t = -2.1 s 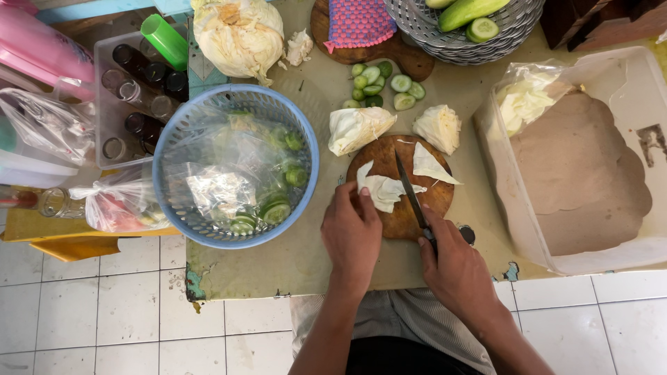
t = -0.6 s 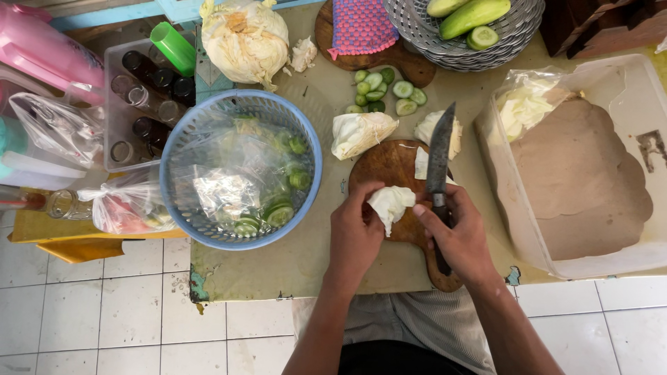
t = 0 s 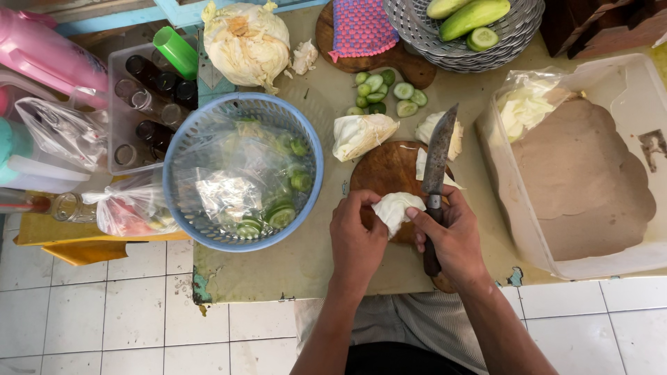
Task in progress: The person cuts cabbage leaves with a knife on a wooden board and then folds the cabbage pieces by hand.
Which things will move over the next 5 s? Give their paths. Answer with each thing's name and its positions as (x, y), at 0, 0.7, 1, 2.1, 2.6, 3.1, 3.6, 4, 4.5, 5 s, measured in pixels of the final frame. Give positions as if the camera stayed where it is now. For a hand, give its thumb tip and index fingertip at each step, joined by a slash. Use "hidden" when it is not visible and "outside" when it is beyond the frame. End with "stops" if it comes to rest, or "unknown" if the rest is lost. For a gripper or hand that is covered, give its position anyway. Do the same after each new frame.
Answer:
kitchen knife with dark handle: (434, 190) (432, 188) (432, 188) (426, 186) (407, 215) (402, 220) (391, 203) (396, 217) (398, 204) (400, 216)
bunch of cabbage leaf pieces: (397, 210) (401, 207) (397, 200) (377, 200) (385, 196) (386, 196) (387, 195) (390, 198) (387, 201) (391, 197)
left hand: (379, 215)/(374, 199) (386, 202)/(387, 192) (382, 202)/(380, 192) (369, 198)/(358, 199) (378, 198)/(366, 205) (381, 201)/(369, 208) (381, 202)/(371, 205) (381, 206)/(369, 207) (384, 216)/(366, 205) (375, 208)/(372, 196)
right hand: (411, 210)/(423, 194) (410, 210)/(425, 193) (407, 212)/(425, 194) (419, 207)/(429, 189) (415, 250)/(413, 206) (417, 257)/(411, 219) (410, 245)/(400, 199) (414, 263)/(406, 216) (407, 229)/(402, 196) (415, 251)/(407, 210)

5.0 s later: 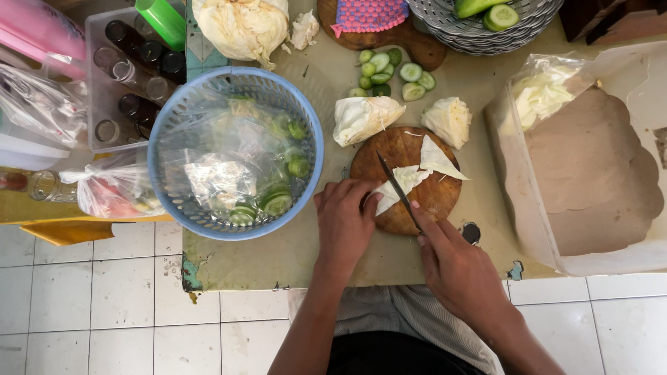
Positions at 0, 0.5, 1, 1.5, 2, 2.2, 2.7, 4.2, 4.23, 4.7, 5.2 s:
kitchen knife with dark handle: (407, 206) (444, 201) (488, 205) (492, 215) (485, 216) (483, 219) (481, 181) stops
bunch of cabbage leaf pieces: (397, 185) (402, 181) (404, 182) (406, 183) (408, 184) (411, 183) (397, 188) (408, 178) (408, 178) (411, 169) (401, 178)
triangular cabbage leaf: (437, 159) (437, 159) (455, 165) (452, 150) hidden hidden hidden hidden hidden hidden hidden
left hand: (380, 196)/(376, 183) (393, 182)/(384, 171) (440, 150)/(433, 148) (431, 150)/(428, 143) (398, 196)/(382, 182) (402, 191)/(389, 173) (382, 202)/(374, 190) (397, 179)/(399, 176) (397, 180)/(400, 176) (415, 191)/(404, 174) (388, 187)/(389, 179)
right hand: (421, 243)/(415, 200) (446, 228)/(456, 187) (484, 231)/(503, 194) (481, 233)/(506, 199) (477, 247)/(493, 214) (472, 245)/(491, 215) (419, 192)/(419, 171) (432, 180)/(430, 175) (434, 179)/(432, 174) (423, 183)/(430, 177) (404, 194)/(399, 182)

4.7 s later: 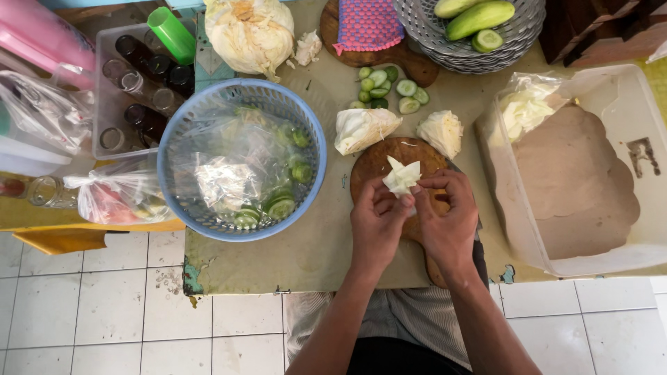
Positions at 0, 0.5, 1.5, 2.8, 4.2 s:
bunch of cabbage leaf pieces: (402, 177) (393, 186) (407, 175) (394, 178) (375, 211)
small clear plastic bag with cucumber slices: hidden hidden (226, 109) (353, 209) (368, 210)
left hand: (407, 196)/(396, 182) (382, 194)/(382, 187) (201, 89)/(198, 83) (340, 198)/(333, 203) (356, 191)/(352, 191)
right hand: (414, 189)/(420, 184) (396, 200)/(391, 189) (412, 185)/(409, 177) (400, 192)/(400, 181) (378, 217)/(371, 199)

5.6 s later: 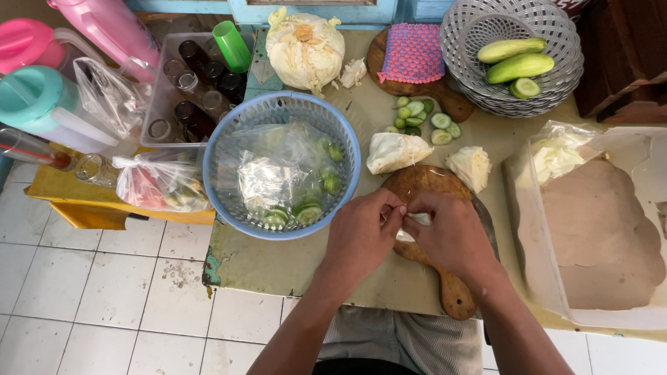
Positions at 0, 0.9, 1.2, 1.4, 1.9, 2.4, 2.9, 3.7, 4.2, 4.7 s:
bunch of cabbage leaf pieces: (415, 224) (396, 226) (390, 218) (387, 214) (388, 207) (380, 197) (379, 203) (365, 227) (375, 233) (372, 212)
small clear plastic bag with cucumber slices: (410, 226) (384, 205) (385, 211) (385, 212) (383, 216) (378, 217) (371, 219) (365, 234) (374, 237) (372, 214)
left hand: (402, 210)/(395, 207) (386, 224)/(379, 225) (373, 214)/(373, 216) (370, 209)/(370, 209) (375, 214)/(368, 201) (360, 207)/(357, 198) (366, 208)/(362, 201) (354, 229)/(350, 224) (370, 230)/(362, 223) (354, 218)/(347, 216)
right hand: (404, 221)/(411, 211) (400, 210)/(411, 228) (400, 210)/(411, 238) (398, 210)/(406, 238) (401, 205)/(407, 229) (397, 215)/(396, 181) (395, 210)/(388, 199) (373, 230)/(364, 218) (387, 234)/(384, 224) (384, 226)/(388, 203)

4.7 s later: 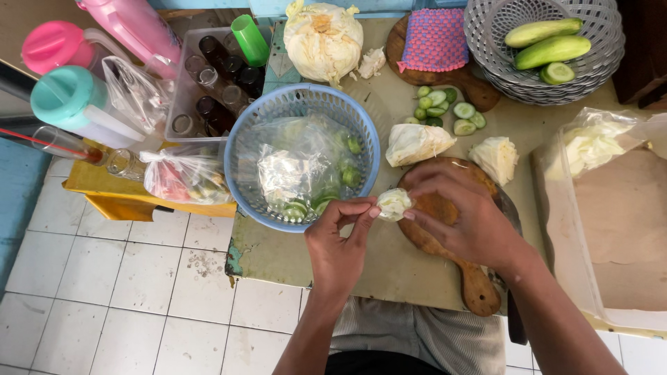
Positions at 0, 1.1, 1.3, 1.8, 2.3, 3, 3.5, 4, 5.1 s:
bunch of cabbage leaf pieces: (393, 203) (393, 207) (395, 212) (403, 204) (409, 215) (426, 217) (453, 230) hidden outside
small clear plastic bag with cucumber slices: (393, 205) (396, 212) (399, 217) (402, 205) (403, 219) (422, 227) (448, 239) (605, 204) outside
left hand: (375, 210)/(367, 207) (398, 216)/(391, 189) (400, 225)/(391, 203) (398, 212)/(394, 207) (410, 208)/(401, 178) (442, 229)/(435, 203) (470, 220)/(453, 211) (626, 216)/(619, 194) outside
right hand: (406, 218)/(410, 195) (418, 217)/(409, 201) (420, 214)/(414, 200) (410, 214)/(410, 178) (405, 219)/(401, 203) (423, 227)/(419, 208) (440, 231)/(439, 222) (626, 209)/(628, 187) (645, 202)/(665, 181)

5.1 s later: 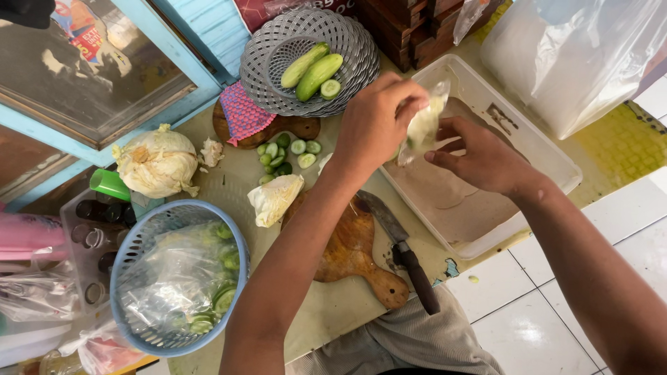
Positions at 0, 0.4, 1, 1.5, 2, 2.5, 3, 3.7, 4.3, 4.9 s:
bunch of cabbage leaf pieces: (423, 125) (398, 140) (392, 138) (377, 145) stops
small clear plastic bag with cucumber slices: (423, 125) (398, 138) (391, 136) (376, 142) stops
small cabbage wedge: (324, 164) (324, 164) (324, 164) (324, 164) (335, 173) (322, 202) (319, 240) (310, 257) stops
left hand: (429, 101)/(424, 96) (400, 128)/(394, 127) (383, 125)/(373, 125) (321, 144)/(307, 138) (339, 184)/(317, 154) (313, 197)/(315, 198) (318, 257)/(291, 232) (305, 276)/(296, 262) (310, 273)/(297, 264) (303, 269)/(286, 254)
right hand: (427, 157)/(439, 127) (426, 161)/(433, 137) (406, 163)/(413, 137) (421, 167)/(435, 132) (357, 261)/(354, 246) (350, 253)/(356, 218) (336, 247)/(331, 225) (325, 266)/(320, 243) (320, 275)/(320, 241) (328, 271)/(326, 242)

